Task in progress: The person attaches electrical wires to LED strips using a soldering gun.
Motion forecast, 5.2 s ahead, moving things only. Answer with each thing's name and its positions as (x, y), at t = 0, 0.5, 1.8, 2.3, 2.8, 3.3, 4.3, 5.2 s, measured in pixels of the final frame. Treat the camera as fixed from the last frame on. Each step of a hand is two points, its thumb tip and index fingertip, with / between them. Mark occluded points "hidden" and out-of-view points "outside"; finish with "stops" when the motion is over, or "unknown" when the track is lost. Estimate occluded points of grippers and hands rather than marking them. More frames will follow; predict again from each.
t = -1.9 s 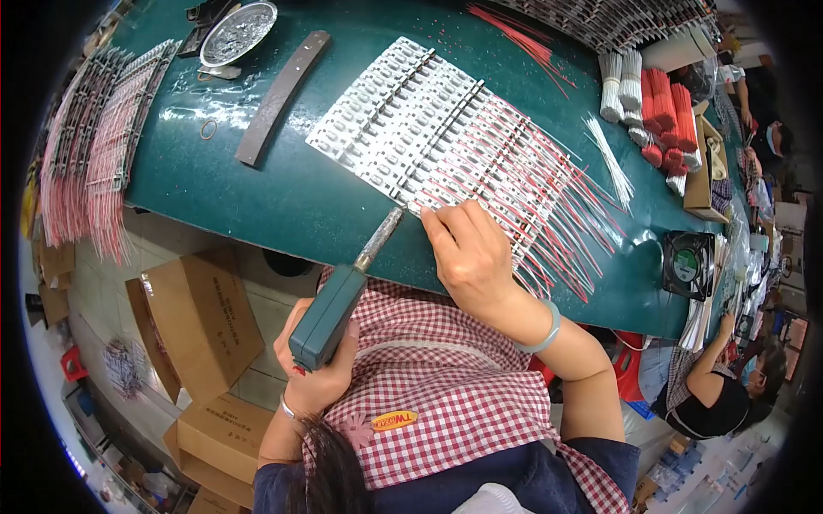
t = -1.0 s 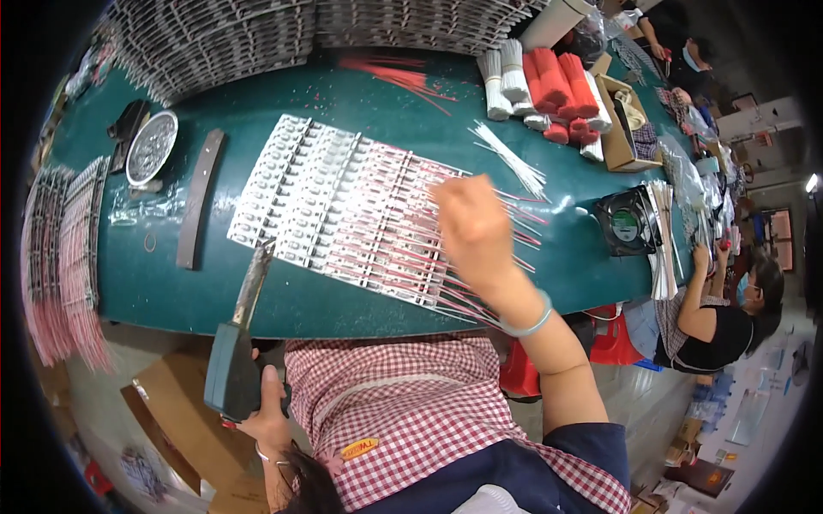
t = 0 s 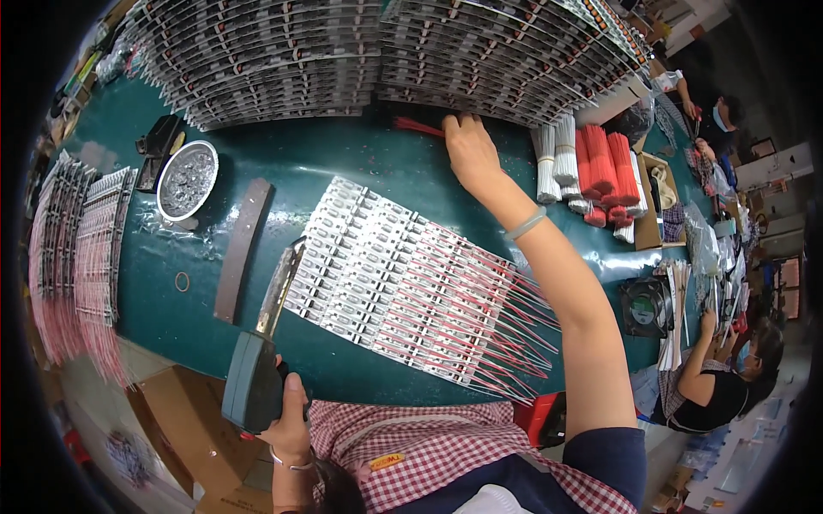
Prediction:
dark green soldering gun: (257, 360) (259, 348) (249, 313) (314, 271) (324, 268) (319, 269) (316, 280) (319, 282)
bunch of red wires: (424, 127) (446, 134) (476, 150) (429, 218) (429, 218) (428, 218) (425, 224) (426, 225)
left hand: (292, 378)/(273, 356) (292, 366)/(270, 342) (284, 338)/(255, 305) (328, 302)/(317, 283) (336, 298)/(325, 281) (334, 295)/(322, 281) (330, 309)/(317, 289) (332, 309)/(320, 292)
right hand: (455, 139)/(451, 128) (474, 133)/(455, 125) (446, 188)/(443, 186) (416, 225)/(401, 204) (411, 227)/(396, 204) (408, 229)/(399, 205) (407, 236)/(396, 211) (408, 237)/(394, 213)

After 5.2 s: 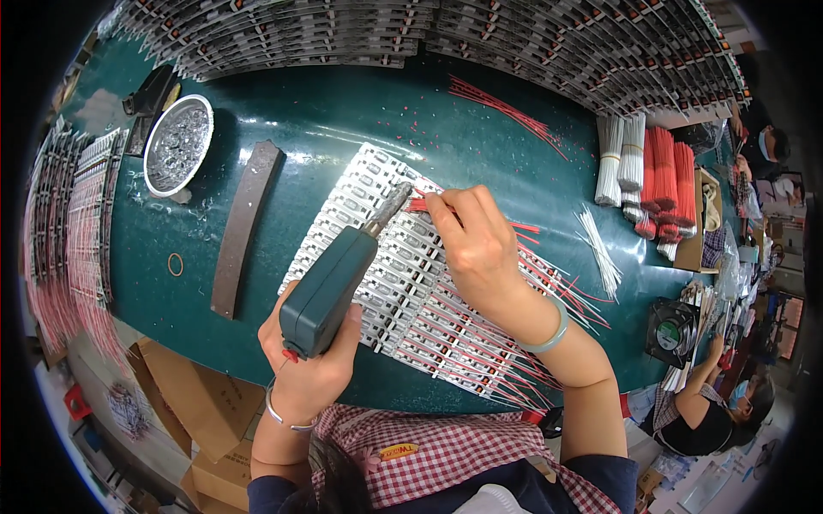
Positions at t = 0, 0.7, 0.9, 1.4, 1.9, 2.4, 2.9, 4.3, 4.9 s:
dark green soldering gun: (337, 279) (321, 286) (324, 289) (334, 289) (315, 296) (318, 304) (317, 301) (322, 301) (326, 300)
bunch of red wires: (472, 216) (463, 221) (463, 222) (464, 221) (463, 226) (458, 231) stops
left hand: (351, 313)/(338, 292) (341, 321)/(325, 298) (342, 322)/(327, 300) (345, 321)/(334, 302) (335, 332)/(318, 306) (338, 333)/(321, 316) (336, 333)/(321, 315) (339, 333)/(323, 312) (340, 331)/(328, 314)
right hand: (448, 226)/(435, 197) (436, 239)/(429, 208) (434, 237)/(427, 206) (433, 237)/(426, 204) (437, 242)/(428, 210) (432, 245)/(424, 217) (436, 239)/(418, 218) stops

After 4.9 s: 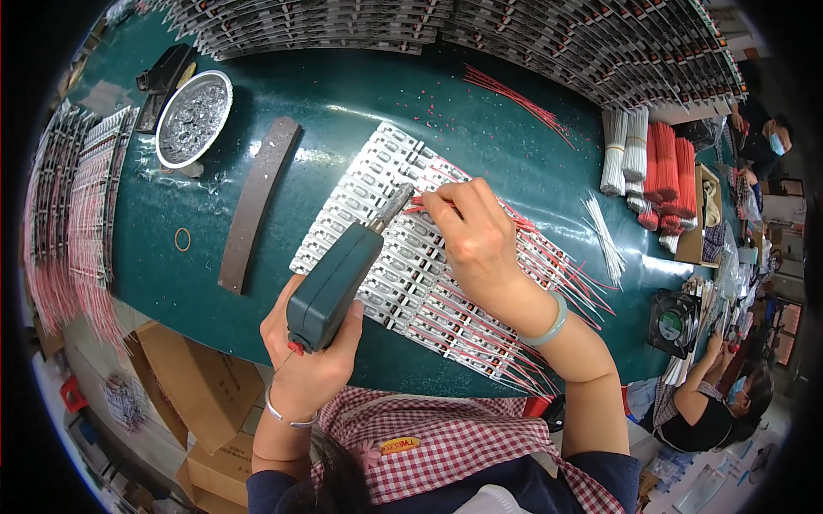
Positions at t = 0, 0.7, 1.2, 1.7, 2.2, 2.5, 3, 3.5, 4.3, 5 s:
dark green soldering gun: (341, 274) (324, 279) (333, 286) (326, 289) (334, 288) (319, 290) (315, 298) (328, 300) (309, 307) (320, 310)
bunch of red wires: (468, 212) (465, 215) (461, 221) (461, 221) (461, 220) (460, 222) (455, 232) (453, 232) (452, 238) (447, 244)
left hand: (353, 306)/(342, 288) (344, 313)/(327, 292) (347, 319)/(336, 302) (343, 320)/(331, 307) (348, 319)/(337, 304) (339, 324)/(324, 302) (335, 330)/(317, 309) (341, 329)/(330, 313) (332, 338)/(314, 320) (334, 340)/(323, 327)
right hand: (449, 216)/(432, 197) (446, 226)/(433, 206) (441, 228)/(428, 206) (440, 231)/(426, 205) (435, 231)/(431, 208) (442, 230)/(428, 205) (432, 243)/(423, 218) (429, 242)/(422, 216) (429, 248)/(422, 224) (422, 253)/(417, 228)

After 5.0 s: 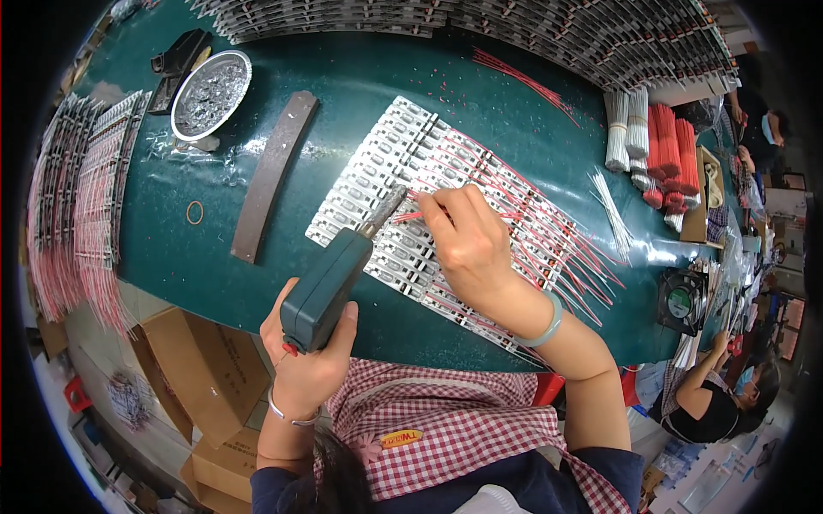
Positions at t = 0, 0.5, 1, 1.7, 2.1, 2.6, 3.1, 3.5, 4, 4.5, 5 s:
dark green soldering gun: (334, 278) (321, 279) (321, 287) (309, 293) (309, 300) (319, 300) (311, 304) (298, 302) (300, 307) (315, 309) (303, 316)
bunch of red wires: (460, 212) (460, 212) (455, 221) (453, 222) (451, 231) (448, 233) (447, 233) (444, 240) stops
left hand: (348, 308)/(337, 295) (343, 314)/(322, 290) (340, 319)/(321, 296) (330, 324)/(315, 308) (330, 328)/(312, 306) (336, 328)/(321, 310) (330, 331)/(317, 313) (316, 330)/(301, 305) (321, 336)/(306, 311) (335, 340)/(319, 322) (327, 347)/(311, 324)
right hand: (436, 222)/(431, 197) (436, 221)/(431, 198) (434, 231)/(425, 204) (429, 232)/(423, 207) (429, 243)/(422, 213) (424, 244)/(417, 215) (423, 244)/(416, 215) (429, 252)/(416, 214) (421, 251)/(408, 227) stops

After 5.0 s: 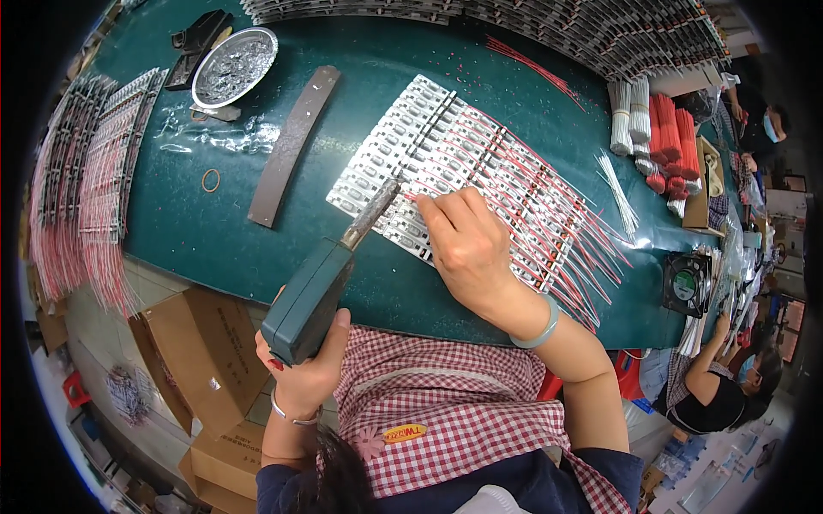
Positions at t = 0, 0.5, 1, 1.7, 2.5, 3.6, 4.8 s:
dark green soldering gun: (316, 285) (317, 290) (324, 293) (311, 295) (319, 303) (270, 282) (293, 302)
bunch of red wires: (455, 208) (452, 216) (451, 217) (448, 218) (444, 223) hidden hidden
small bunch of red wires: hidden hidden hidden hidden hidden (512, 61) (440, 213)
left hand: (341, 318)/(324, 294) (339, 322)/(322, 300) (342, 322)/(328, 304) (333, 326)/(316, 305) (336, 332)/(322, 313) (306, 312)/(280, 283) (316, 333)/(293, 304)
right hand: (433, 220)/(427, 199) (430, 227)/(426, 211) (432, 230)/(425, 213) (429, 223)/(424, 214) (427, 239)/(423, 227) (508, 58)/(508, 51) (445, 223)/(427, 213)

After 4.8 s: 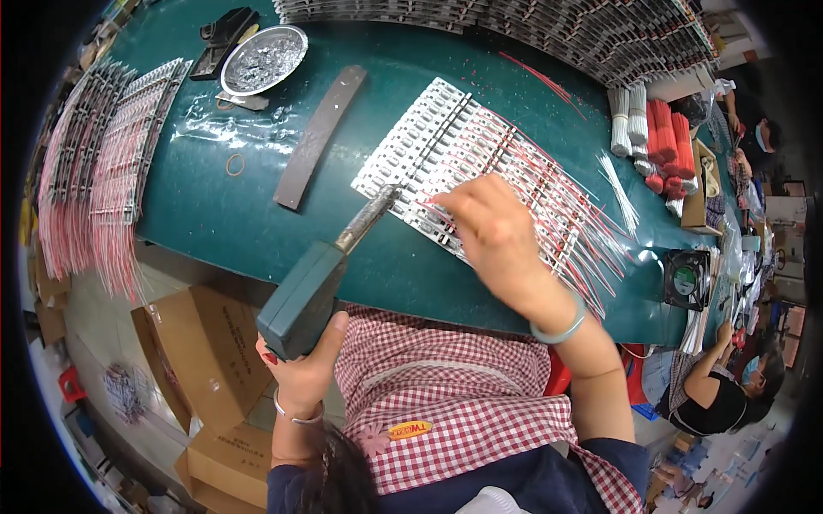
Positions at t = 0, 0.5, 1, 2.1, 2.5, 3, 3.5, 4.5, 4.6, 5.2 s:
dark green soldering gun: (312, 283) (330, 286) (334, 294) (271, 248) (287, 213) (265, 157) (265, 138) (266, 99) (270, 95) (262, 118)
small bunch of red wires: (457, 206) (451, 220) (447, 222) (529, 83) (539, 84) stops
bunch of white wires: (619, 191) (619, 191) (619, 191) (619, 191) (620, 185) (631, 181) (603, 126) (599, 136) (597, 138) (593, 140)
left hand: (333, 315)/(313, 285) (346, 318)/(333, 295) (352, 322)/(335, 306) (304, 285)/(286, 257) (316, 250)/(297, 224) (293, 237)/(279, 218) (169, 234)/(161, 202) (268, 157)/(278, 139) (274, 154)/(281, 134) (265, 173)/(274, 163)
right hand: (463, 212)/(447, 201) (434, 234)/(427, 215) (432, 235)/(427, 218) (537, 99)/(533, 79) (609, 193)/(611, 192) (620, 182)/(619, 174) (565, 150)/(559, 140) (559, 168)/(557, 159) (559, 168)/(556, 158) (551, 171)/(550, 163)

